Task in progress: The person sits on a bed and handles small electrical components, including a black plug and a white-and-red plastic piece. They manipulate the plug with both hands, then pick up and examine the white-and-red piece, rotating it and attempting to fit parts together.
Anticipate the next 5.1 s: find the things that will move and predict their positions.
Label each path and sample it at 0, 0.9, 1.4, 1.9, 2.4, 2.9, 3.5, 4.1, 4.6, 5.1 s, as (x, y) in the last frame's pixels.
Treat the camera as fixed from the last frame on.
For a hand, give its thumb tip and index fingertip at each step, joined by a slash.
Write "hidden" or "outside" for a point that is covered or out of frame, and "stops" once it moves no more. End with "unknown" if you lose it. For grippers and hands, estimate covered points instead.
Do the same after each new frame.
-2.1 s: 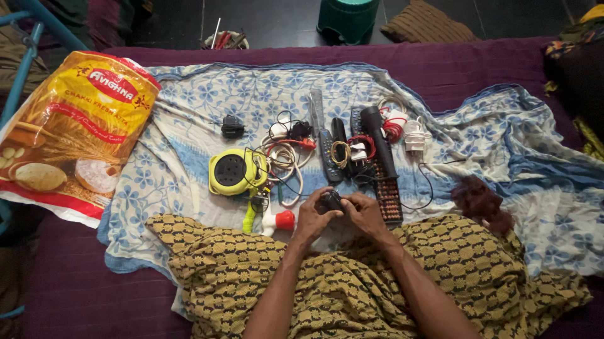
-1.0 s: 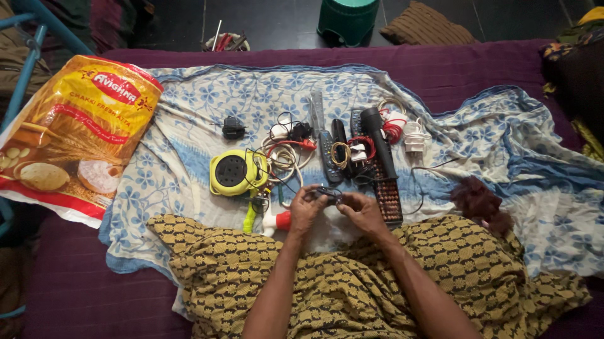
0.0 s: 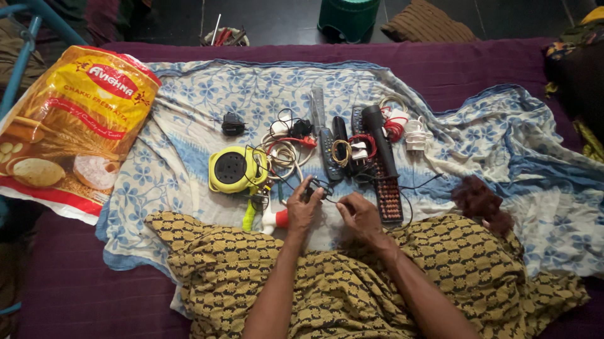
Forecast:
black charger plug with cord: (313, 190) (322, 193) (318, 191) (330, 196) (328, 199) (333, 205) (337, 203) (330, 202) (341, 202) (331, 191)
left hand: (321, 189)/(311, 175) (332, 199)/(321, 181) (330, 198)/(315, 178) (337, 209)/(330, 184) (337, 207)/(331, 183) (337, 209)/(339, 192) (331, 202)/(336, 192) (319, 195)/(330, 188) (331, 204)/(337, 191) (327, 198)/(321, 182)
right hand: (337, 205)/(340, 204) (335, 210)/(336, 207) (331, 218)/(333, 207) (341, 205)/(342, 200) (343, 202)/(344, 199) (346, 200)/(344, 195) (350, 197)/(347, 193) (342, 202)/(338, 189) (351, 193)/(348, 189) (347, 198)/(342, 186)

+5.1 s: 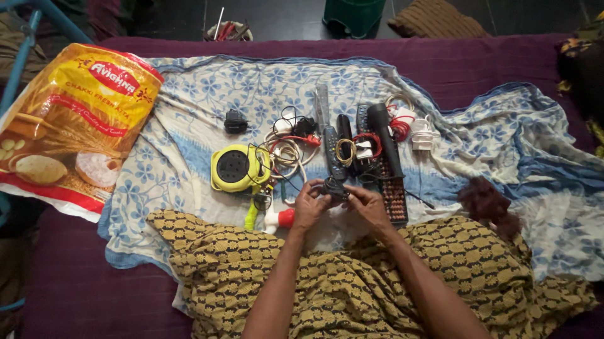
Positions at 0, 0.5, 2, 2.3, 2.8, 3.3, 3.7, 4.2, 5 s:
black charger plug with cord: (333, 190) (331, 186) (316, 182) (316, 181) (325, 179) (323, 186) (315, 186) (321, 186) (320, 188)
left hand: (329, 197)/(323, 181) (330, 194)/(323, 178) (320, 184)/(312, 175) (324, 185)/(314, 174) (326, 185)/(319, 171) (323, 188)/(321, 177) (315, 183)/(316, 178) (319, 183)/(322, 174) (321, 184)/(321, 176)
right hand: (349, 197)/(344, 186) (346, 193)/(344, 186) (336, 204)/(337, 197) (338, 201)/(337, 196) (348, 183)/(346, 177) (351, 189)/(350, 185) (338, 208)/(336, 204) (350, 193)/(348, 190) (341, 203)/(339, 201)

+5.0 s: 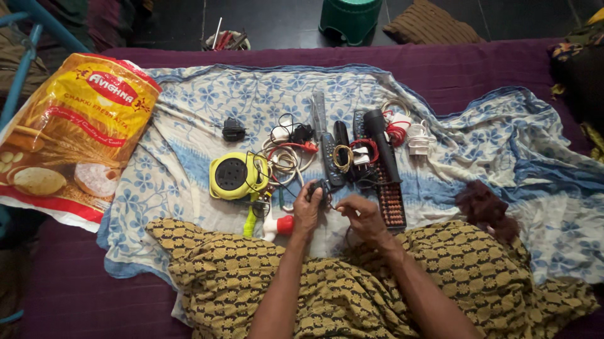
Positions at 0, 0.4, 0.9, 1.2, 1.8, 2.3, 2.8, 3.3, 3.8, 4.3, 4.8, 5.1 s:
black charger plug with cord: (319, 192) (331, 197) (335, 204) (337, 201) (338, 201) (346, 209) (327, 197) (322, 194) (314, 189) (305, 186) stops
left hand: (320, 188)/(320, 180) (334, 199)/(332, 185) (336, 202)/(337, 188) (336, 204)/(338, 190) (338, 209)/(336, 191) (340, 214)/(347, 201) (323, 197)/(331, 184) (322, 195)/(321, 181) (309, 189)/(311, 176) (299, 186)/(297, 173) (301, 188)/(298, 175) (311, 190)/(300, 179)
right hand: (340, 207)/(338, 205) (345, 198)/(346, 195) (347, 198)/(347, 192) (349, 193)/(350, 191) (350, 192)/(350, 191) (351, 191)/(350, 190) (350, 191)/(349, 192) (346, 196)/(345, 193) (366, 184)/(362, 187) (354, 204)/(352, 203) (341, 222)/(340, 224) (335, 228)/(333, 228)

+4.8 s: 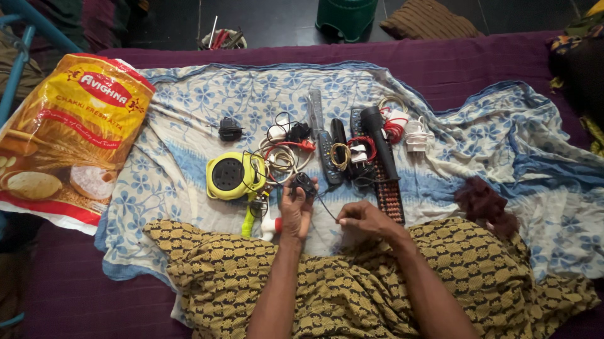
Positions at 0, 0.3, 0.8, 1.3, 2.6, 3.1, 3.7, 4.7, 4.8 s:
black charger plug with cord: (304, 186) (304, 188) (314, 190) (331, 194) (338, 199) (333, 196) (315, 189) (339, 201) (341, 204)
left hand: (301, 188)/(297, 175) (311, 191)/(300, 179) (330, 198)/(316, 179) (346, 207)/(327, 175) (341, 207)/(339, 185) (331, 201)/(330, 185) (324, 195)/(309, 182) (340, 204)/(340, 188) (339, 207)/(342, 192)
right hand: (341, 222)/(340, 224) (335, 229)/(333, 229) (336, 220)/(334, 217) (346, 194)/(350, 193) (351, 191)/(348, 188) (346, 193)/(341, 187) (339, 215)/(333, 205) (353, 194)/(354, 189) (351, 194)/(351, 190)

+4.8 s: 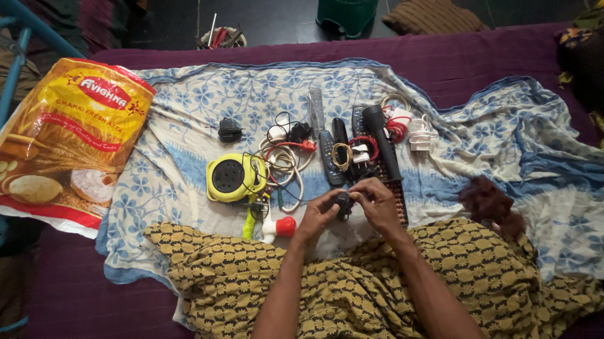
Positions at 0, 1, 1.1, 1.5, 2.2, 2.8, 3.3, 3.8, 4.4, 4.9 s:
left hand: (339, 207)/(343, 192) (337, 201)/(337, 193) (336, 200)/(334, 193) (333, 197)/(332, 190) (338, 205)/(335, 196) (340, 206)/(339, 202) (342, 208)/(341, 204) (341, 211)/(341, 204) (343, 209)/(343, 205) (343, 208)/(343, 199)
right hand: (352, 194)/(352, 190) (356, 190)/(354, 187) (356, 191)/(355, 188) (353, 196)/(354, 192) (354, 196)/(352, 193) (351, 196)/(350, 195) (348, 200)/(348, 203) stops

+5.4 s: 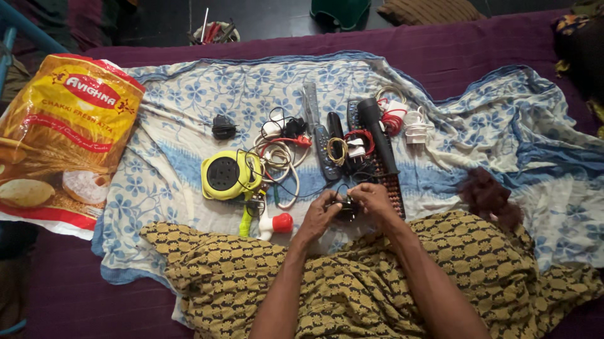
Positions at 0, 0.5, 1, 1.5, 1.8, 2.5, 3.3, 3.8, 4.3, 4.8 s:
black charger plug with cord: (346, 207) (349, 209) (344, 209) (346, 211) (345, 210) (343, 207) (346, 208) (345, 205) (340, 199) (332, 193)
left hand: (340, 206)/(341, 201) (342, 206)/(343, 202) (342, 205)/(341, 198) (341, 207)/(340, 202) (339, 205)/(339, 200) (338, 200)/(342, 193) (339, 205)/(342, 194) (340, 204)/(342, 197) (330, 196)/(326, 183) (325, 192)/(322, 184)
right hand: (350, 192)/(352, 195) (349, 193)/(349, 195) (347, 193)/(349, 196) (348, 197)/(349, 200) (347, 197)/(348, 200) (346, 195)/(347, 191) (353, 197)/(353, 199) (355, 197)/(354, 194) (337, 216)/(341, 182) (353, 196)/(351, 192)

